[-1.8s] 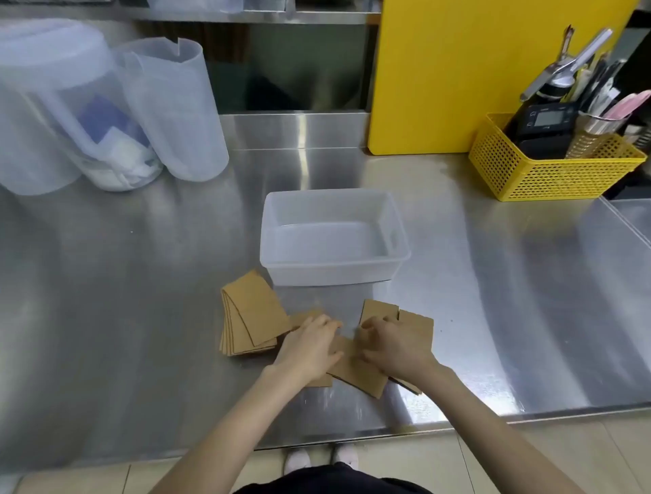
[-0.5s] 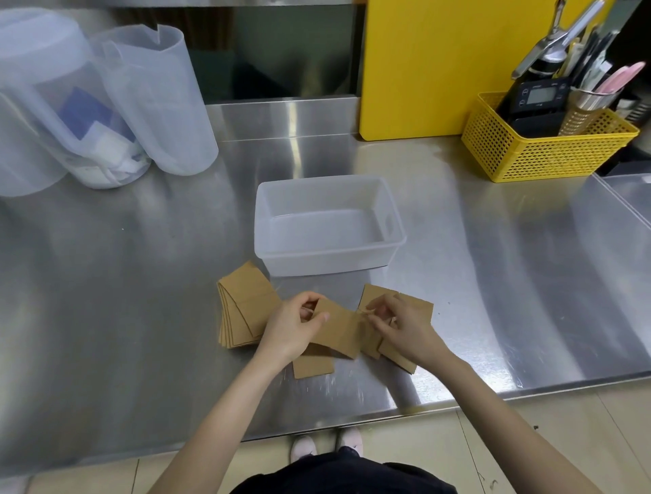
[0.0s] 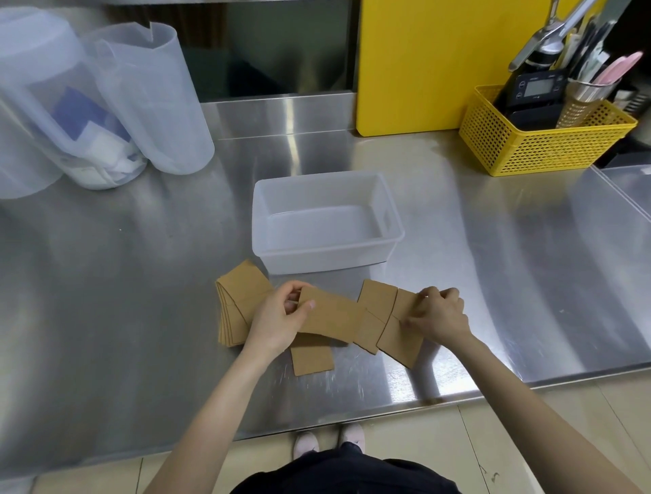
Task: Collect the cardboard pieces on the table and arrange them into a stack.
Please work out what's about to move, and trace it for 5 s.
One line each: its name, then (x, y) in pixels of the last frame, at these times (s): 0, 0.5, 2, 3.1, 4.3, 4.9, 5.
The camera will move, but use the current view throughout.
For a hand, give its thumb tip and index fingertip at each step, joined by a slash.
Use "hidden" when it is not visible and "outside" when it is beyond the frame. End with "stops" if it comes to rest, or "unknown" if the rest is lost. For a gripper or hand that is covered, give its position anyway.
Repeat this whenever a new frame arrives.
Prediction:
brown cardboard sleeve: (405, 328) (403, 315) (302, 313) (292, 309) (287, 347) (236, 338) (230, 339)
brown cardboard sleeve: (373, 314) (373, 314) (365, 316) (357, 294) (300, 326) (234, 313) (226, 313)
left hand: (314, 296)/(313, 284) (305, 297)/(303, 286) (284, 303)/(280, 286) (273, 299)/(268, 284) (287, 305)/(282, 285) (216, 300)/(219, 296) (210, 301)/(214, 298)
right hand: (405, 319)/(420, 300) (408, 304)/(419, 270) (368, 288)/(371, 275) (357, 280)/(359, 259) (294, 322)/(287, 283) (314, 300)/(310, 279) (304, 322)/(307, 283)

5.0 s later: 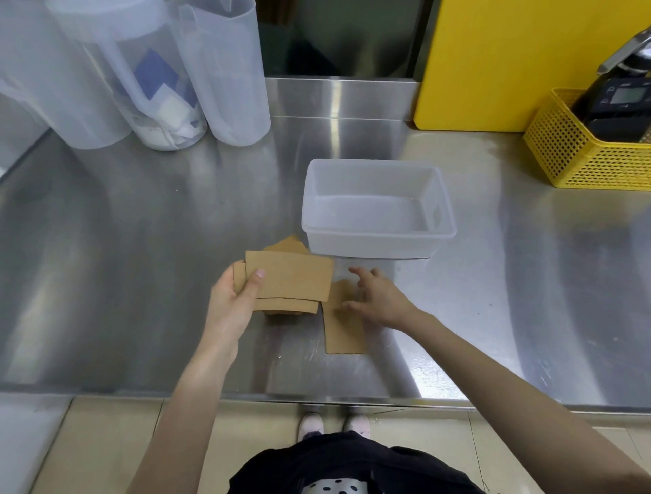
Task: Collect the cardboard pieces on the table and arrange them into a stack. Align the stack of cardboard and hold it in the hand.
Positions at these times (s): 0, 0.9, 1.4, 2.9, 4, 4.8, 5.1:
brown cardboard sleeve: (281, 304) (288, 305) (324, 306) hidden hidden hidden hidden
brown cardboard sleeve: (289, 276) (297, 278) (321, 276) hidden hidden hidden hidden
brown cardboard sleeve: (344, 319) (370, 298) (370, 287) (408, 302) (399, 309) (374, 267) (341, 245)
left hand: (261, 267)/(265, 264) (269, 267)/(271, 262) (312, 265)/(308, 254) (374, 312)/(369, 288) (359, 314)/(356, 301) (339, 277)/(341, 269) (307, 251)/(304, 236)
right hand: (342, 303)/(349, 267) (379, 277)/(378, 252) (365, 264)/(354, 249) (405, 312)/(418, 278) (413, 320)/(407, 297) (392, 287)/(388, 258) (360, 272)/(361, 250)

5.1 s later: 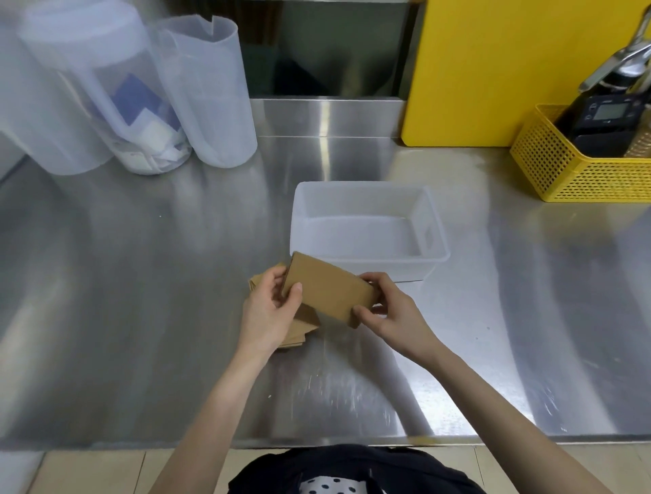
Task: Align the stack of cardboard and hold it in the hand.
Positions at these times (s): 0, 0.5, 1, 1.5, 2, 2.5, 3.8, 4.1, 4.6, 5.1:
stack of brown cardboard sleeves: (293, 324) (293, 324) (276, 284) (271, 287) (270, 292) (258, 310) (341, 286) (341, 283) (342, 286) (348, 288)
brown cardboard sleeve: (330, 289) (290, 290) hidden hidden hidden hidden hidden hidden hidden hidden
left hand: (296, 282)/(293, 266) (267, 269)/(262, 255) (263, 275)/(255, 259) (270, 292)/(238, 281) (272, 296)/(262, 288) (262, 320)/(257, 303) (346, 327)/(331, 280) (344, 324)/(325, 275) (346, 323)/(321, 271) (353, 328)/(328, 273)
right hand: (353, 303)/(352, 279) (310, 290)/(315, 291) (298, 298)/(308, 302) (288, 293)/(299, 298) (280, 293)/(289, 307) (270, 310)/(279, 309) (338, 331)/(355, 268) (335, 330)/(355, 271) (342, 336)/(356, 277) (351, 337)/(359, 273)

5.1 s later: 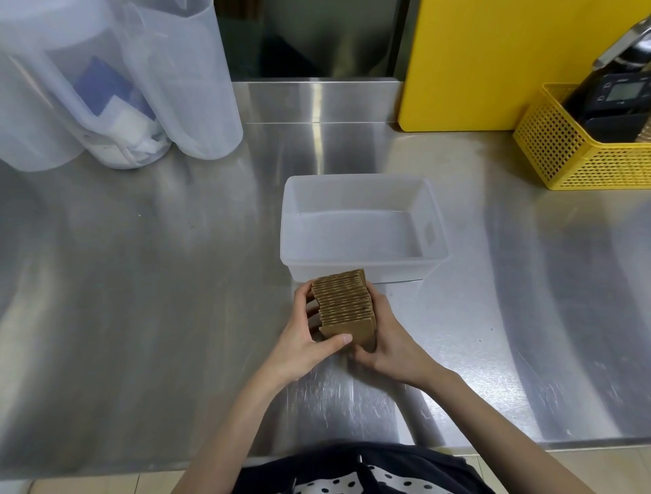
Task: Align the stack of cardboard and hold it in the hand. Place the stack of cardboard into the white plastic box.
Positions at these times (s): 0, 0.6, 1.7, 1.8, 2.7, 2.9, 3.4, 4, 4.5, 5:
stack of brown cardboard sleeves: (344, 308) (326, 316) (317, 324) (318, 327) (344, 317) (343, 317) (347, 299) (345, 236) (337, 200) (329, 218)
left hand: (350, 338)/(322, 279) (325, 347)/(300, 293) (305, 358)/(270, 301) (299, 360)/(270, 301) (314, 341)/(299, 296) (313, 335)/(301, 294) (303, 300)/(305, 283) (301, 216)/(305, 207) (313, 162)/(311, 167) (320, 180)/(301, 194)
right hand: (348, 346)/(356, 277) (353, 343)/(336, 273) (346, 347)/(348, 283) (345, 346)/(347, 286) (371, 344)/(369, 290) (371, 344)/(367, 293) (372, 312)/(373, 278) (368, 243)/(371, 211) (349, 212)/(355, 211) (332, 230)/(337, 242)

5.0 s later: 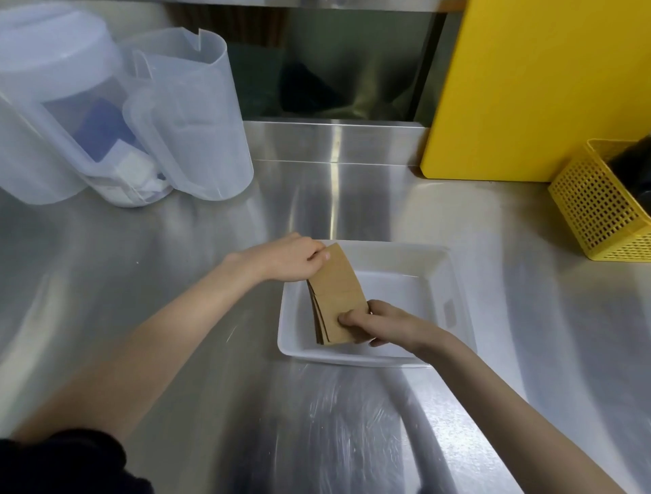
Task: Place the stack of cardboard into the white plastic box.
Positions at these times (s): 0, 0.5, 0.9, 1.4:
stack of brown cardboard sleeves: (337, 295) (325, 304) stops
left hand: (329, 251)/(307, 265) (329, 254)/(310, 267) (325, 257)/(321, 259) (290, 269)/(288, 244)
right hand: (338, 313)/(344, 320) (322, 321)/(334, 329) (316, 319)/(329, 332) (330, 292)/(342, 289)

